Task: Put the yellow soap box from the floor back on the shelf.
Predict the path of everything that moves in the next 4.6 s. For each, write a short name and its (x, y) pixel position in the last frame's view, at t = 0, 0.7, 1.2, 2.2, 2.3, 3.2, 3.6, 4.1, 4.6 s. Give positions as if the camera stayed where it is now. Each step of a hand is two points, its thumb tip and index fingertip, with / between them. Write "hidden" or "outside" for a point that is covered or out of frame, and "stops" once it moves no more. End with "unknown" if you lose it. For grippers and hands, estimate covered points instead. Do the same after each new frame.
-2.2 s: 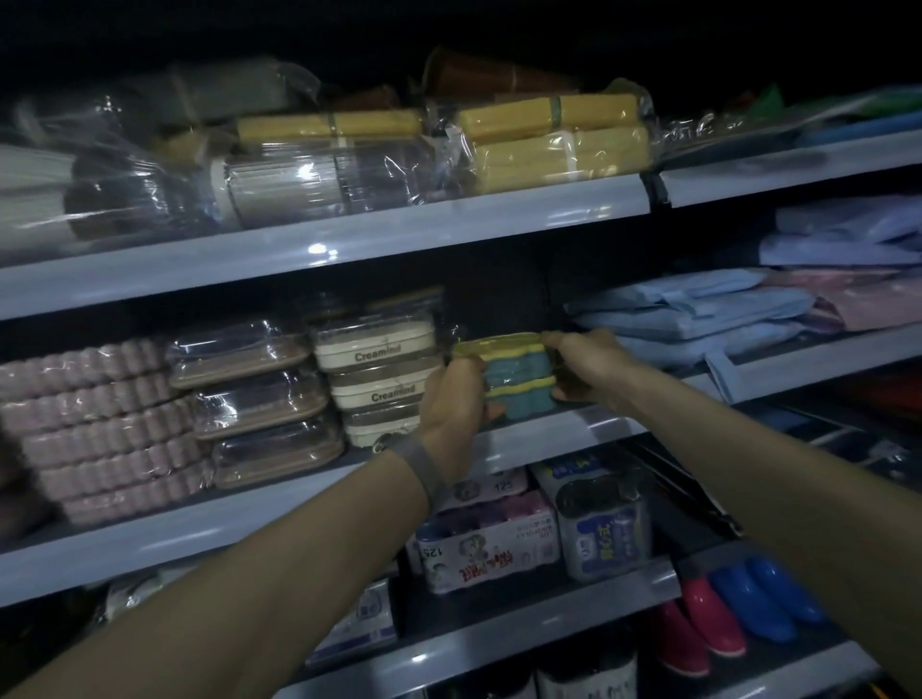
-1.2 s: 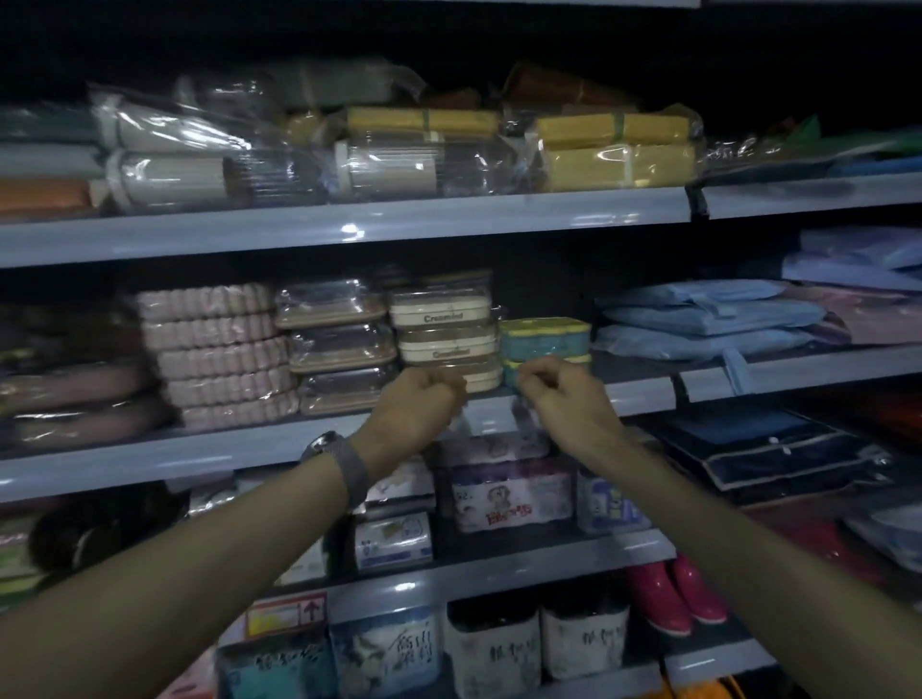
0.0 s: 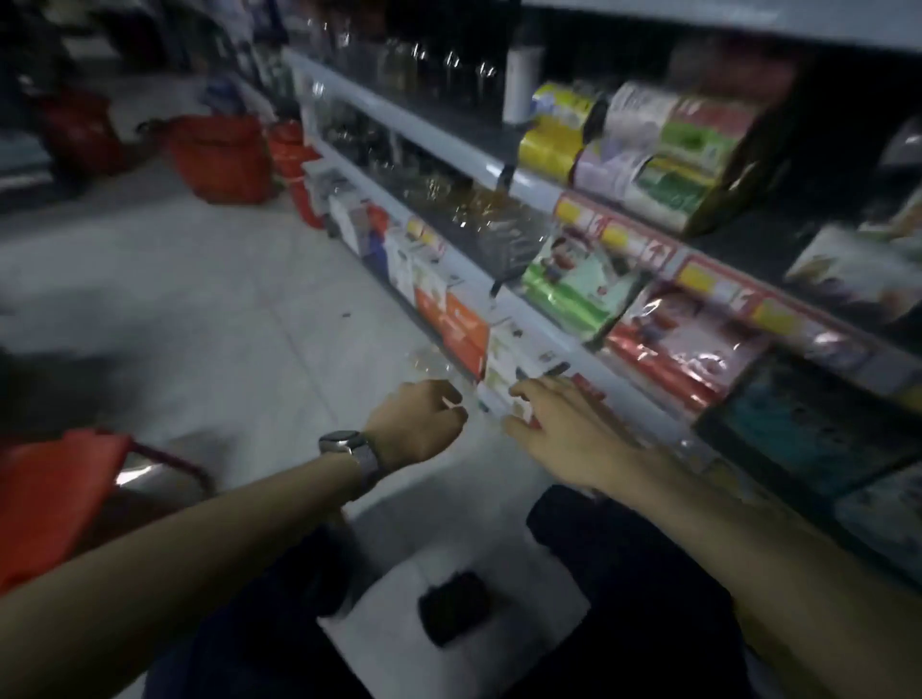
pink soap box pair with dark clear lids: (455, 607) (455, 607) (453, 603) (461, 584) (462, 571) (474, 437) (497, 393) (627, 374) outside
left hand: (462, 410)/(464, 401) (416, 577)/(394, 569) (435, 594)/(402, 605) (443, 565)/(445, 578) (445, 552)/(446, 566) (448, 420)/(448, 443) (450, 365)/(451, 396) (554, 311)/(540, 364) (890, 175)/(787, 276)
right hand: (506, 414)/(512, 384) (470, 568)/(480, 559) (462, 601)/(477, 582) (457, 582)/(470, 576) (461, 569)/(470, 567) (484, 425)/(493, 435) (532, 373)/(530, 390) (703, 331)/(669, 355) outside

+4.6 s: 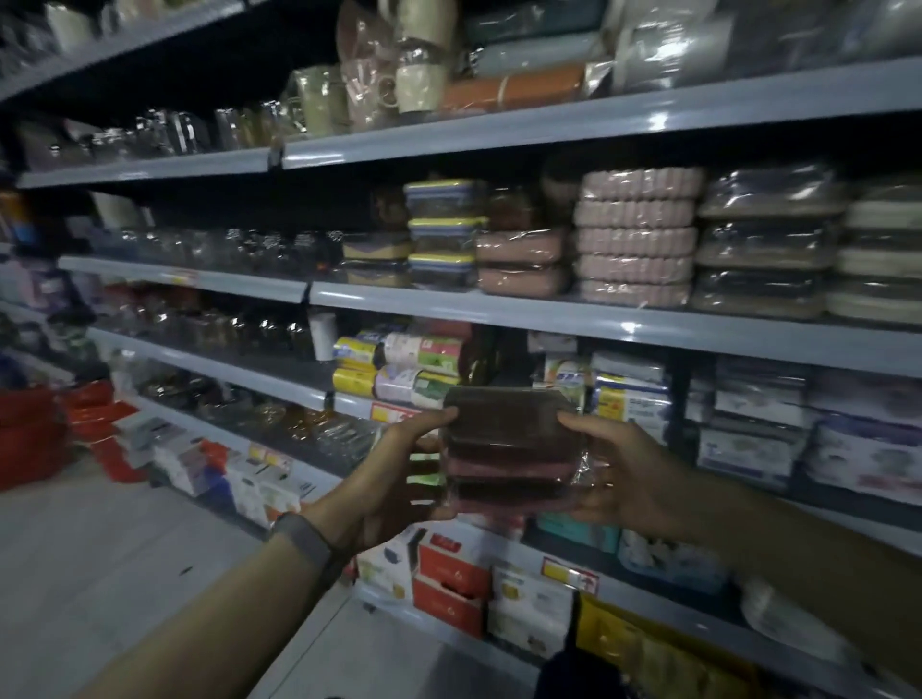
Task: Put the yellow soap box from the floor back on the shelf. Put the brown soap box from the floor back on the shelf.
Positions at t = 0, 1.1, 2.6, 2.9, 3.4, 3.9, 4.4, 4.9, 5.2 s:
pink soap box pair with dark clear lids: (511, 450) outside outside outside outside outside outside stops
left hand: (458, 416)/(458, 453) outside outside outside outside outside outside outside outside
right hand: (555, 420)/(547, 447) outside outside outside outside outside outside outside outside

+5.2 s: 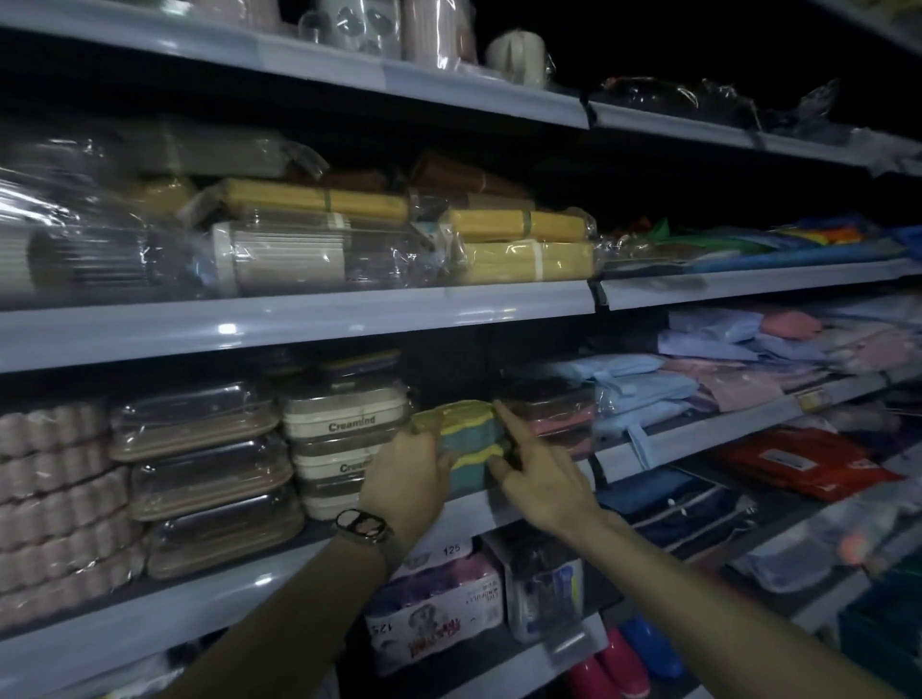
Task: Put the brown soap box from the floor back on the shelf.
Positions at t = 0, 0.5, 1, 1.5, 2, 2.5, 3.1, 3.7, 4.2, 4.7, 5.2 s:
teal and yellow soap box pair: (464, 444) (462, 448) (491, 437) stops
stack of transparent soap boxes with brown bases: (206, 478) (206, 478) (206, 478) (206, 478) (231, 470) (262, 463) (285, 459) (334, 442) stops
stack of pink ribbed soap boxes: (60, 504) (60, 504) (60, 504) (60, 504) (60, 504) (60, 504) (60, 504) (90, 495) (64, 504) (35, 511) outside
left hand: (454, 446)/(437, 435) (448, 461)/(444, 410) (313, 481)/(305, 446) (323, 489)/(313, 437) (135, 503)/(116, 442) (128, 493)/(110, 423) (89, 520)/(84, 447) outside outside outside outside
right hand: (492, 452)/(498, 393) (493, 447)/(492, 406) (399, 438)/(406, 399) (368, 433)/(379, 407) (258, 451)/(284, 391) (231, 471)/(242, 404) (187, 499)/(200, 432) outside/(43, 397) outside outside/(5, 438) outside

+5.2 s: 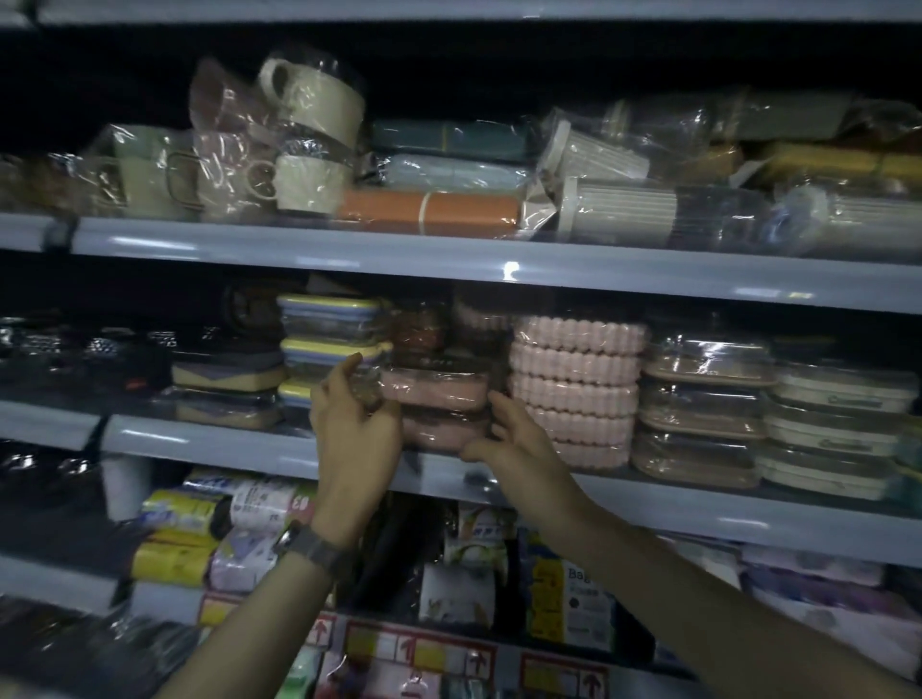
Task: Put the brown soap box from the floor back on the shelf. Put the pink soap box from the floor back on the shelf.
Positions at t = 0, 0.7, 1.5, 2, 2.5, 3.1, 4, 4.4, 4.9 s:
dark purple and tan soap box pair: (228, 389) (228, 389) (228, 389) (228, 389) (228, 389) (228, 389) (228, 389) (228, 389) (249, 386)
left hand: (390, 402)/(372, 357) (415, 426)/(398, 376) (287, 410)/(285, 377) (300, 408)/(304, 372) (312, 418)/(300, 376) (297, 425)/(292, 382) (295, 365)/(314, 322) (280, 369)/(299, 333) (150, 375)/(138, 350)
right hand: (460, 450)/(466, 392) (462, 460)/(462, 403) (323, 438)/(330, 383) (295, 434)/(329, 381) (315, 443)/(323, 390) (324, 452)/(334, 389) (333, 365)/(334, 334) (333, 367)/(355, 322) (187, 422)/(247, 353)

